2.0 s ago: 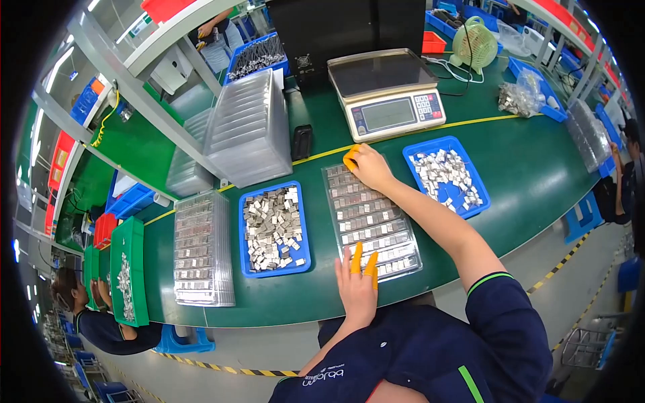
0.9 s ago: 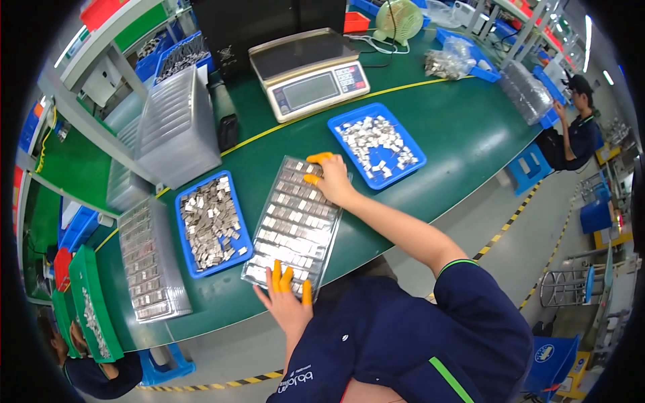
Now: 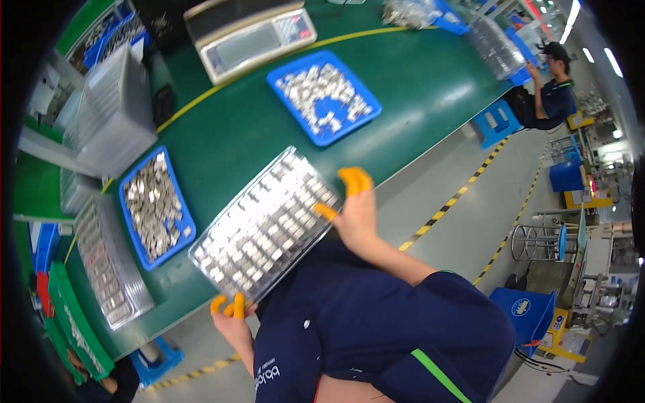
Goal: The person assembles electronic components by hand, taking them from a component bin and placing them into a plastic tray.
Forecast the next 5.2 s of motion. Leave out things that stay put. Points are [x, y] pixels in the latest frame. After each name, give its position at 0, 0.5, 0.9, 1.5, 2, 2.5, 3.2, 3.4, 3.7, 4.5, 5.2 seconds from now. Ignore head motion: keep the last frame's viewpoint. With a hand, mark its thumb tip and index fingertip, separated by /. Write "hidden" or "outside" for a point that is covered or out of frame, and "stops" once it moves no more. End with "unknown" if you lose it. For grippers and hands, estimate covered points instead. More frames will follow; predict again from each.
clear plastic tray filled with metal connectors: [264, 230] [286, 233] [290, 237] [232, 223] [121, 266] [115, 264] stops
left hand: [236, 297]/[222, 296] [238, 282]/[250, 299] [244, 281]/[254, 287] [207, 294]/[216, 306] [156, 332]/[164, 332] [145, 310]/[161, 312] [145, 304]/[148, 312] [143, 302]/[140, 322] [132, 300]/[126, 327] [121, 321]/[118, 318] [124, 327]/[116, 316]
right hand: [320, 203]/[343, 174] [350, 215]/[348, 216] [365, 212]/[356, 208] [310, 178]/[300, 175] [130, 202]/[131, 206] [104, 208]/[109, 183] [99, 198]/[95, 184] [98, 196]/[95, 183] [99, 197]/[96, 185] [99, 202]/[101, 183] [102, 171]/[101, 186]

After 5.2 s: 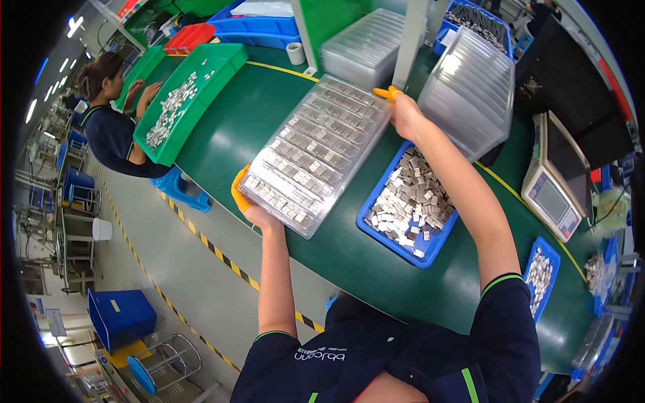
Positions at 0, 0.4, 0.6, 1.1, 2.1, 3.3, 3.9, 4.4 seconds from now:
empty clear ribbed plastic tray: [368, 39] [368, 39] [368, 39] [368, 39] [372, 44] [369, 27] [437, 203] [477, 246]
left hand: [240, 186]/[247, 170] [240, 183]/[246, 170] [241, 184]/[246, 171] [246, 185]/[250, 169] [241, 188]/[249, 170] [243, 184]/[250, 168] [236, 198]/[232, 179] [331, 216]/[261, 200]
right hand: [391, 90]/[373, 93] [389, 97]/[372, 96] [394, 92]/[380, 93] [356, 64]/[360, 54] [363, 63]/[364, 56] [342, 45]/[340, 42] [455, 260]/[454, 264] [453, 298]/[460, 298]

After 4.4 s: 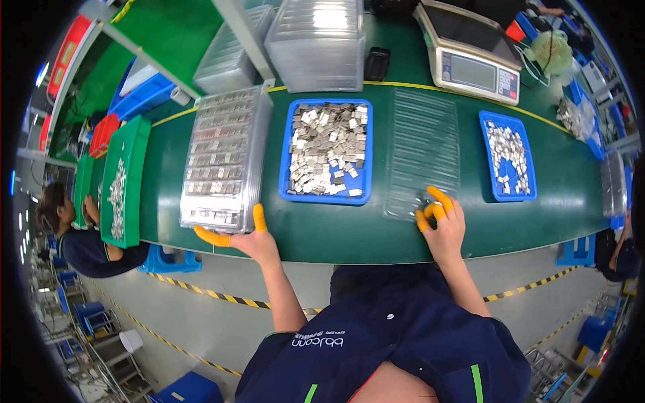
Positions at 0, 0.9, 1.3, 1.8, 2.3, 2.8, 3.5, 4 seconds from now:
left hand: [259, 204]/[199, 224] [202, 143]/[186, 123] [230, 143]/[214, 124] stops
right hand: [426, 214]/[431, 210] [372, 153]/[367, 139] [289, 115]/[292, 113] [281, 116]/[286, 113] [285, 116]/[284, 112] [289, 113]/[285, 110] [287, 109]/[283, 106] [284, 111]/[282, 105]

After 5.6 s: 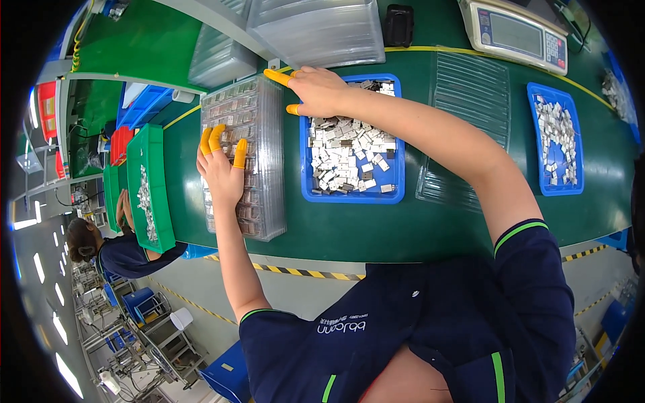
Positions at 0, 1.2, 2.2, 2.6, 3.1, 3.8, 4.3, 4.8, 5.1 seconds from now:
left hand: [241, 146]/[218, 129] [239, 147]/[218, 130] [240, 146]/[217, 129] [241, 147]/[218, 130] [243, 140]/[222, 125] [241, 134]/[225, 123] [254, 105]/[227, 91] [234, 147]/[213, 133] [224, 235]/[217, 227]

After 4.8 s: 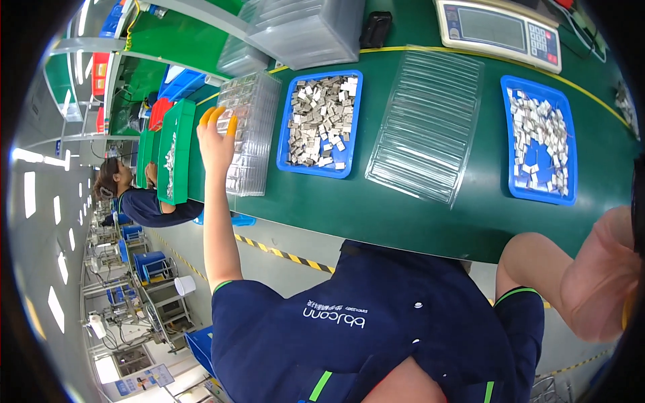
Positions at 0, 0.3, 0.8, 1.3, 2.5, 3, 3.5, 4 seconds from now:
left hand: [235, 119]/[223, 107] [215, 185]/[211, 177] [250, 203]/[240, 194] [246, 201]/[237, 195] [250, 201]/[237, 196] [252, 200]/[236, 195] [257, 199]/[240, 195] [260, 200]/[240, 195]

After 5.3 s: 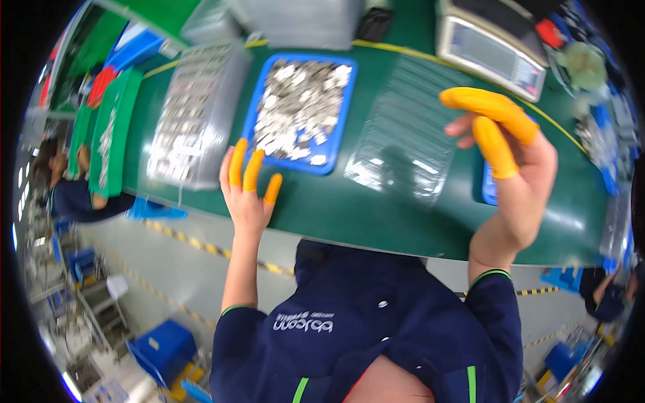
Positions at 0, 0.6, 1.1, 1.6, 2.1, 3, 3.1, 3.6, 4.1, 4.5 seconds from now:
empty clear ribbed plastic tray: [408, 131] [407, 133] [405, 162] [422, 176] stops
small metal connector shell: hidden hidden hidden hidden [305, 89] [413, 150] [411, 133] [409, 146] [412, 148] [409, 151]
small white connector insert: hidden hidden hidden hidden [515, 138] [525, 134] [516, 129] [434, 137] [421, 149] [423, 145]
left hand: [278, 176]/[259, 153] [343, 176]/[353, 152] [392, 213]/[412, 178] [310, 101]/[299, 82] [301, 96]/[296, 86] [406, 153]/[407, 141] [406, 138]/[407, 127] [402, 152]/[402, 141] [407, 159]/[406, 141] [405, 156]/[401, 133]
right hand: [481, 124]/[465, 99] [401, 188]/[412, 151] [501, 146]/[508, 124] [505, 144]/[511, 136] [518, 145]/[520, 140] [523, 143]/[530, 136] [516, 140]/[519, 131] [435, 140]/[434, 135] [419, 154]/[423, 144] [424, 148]/[423, 142]

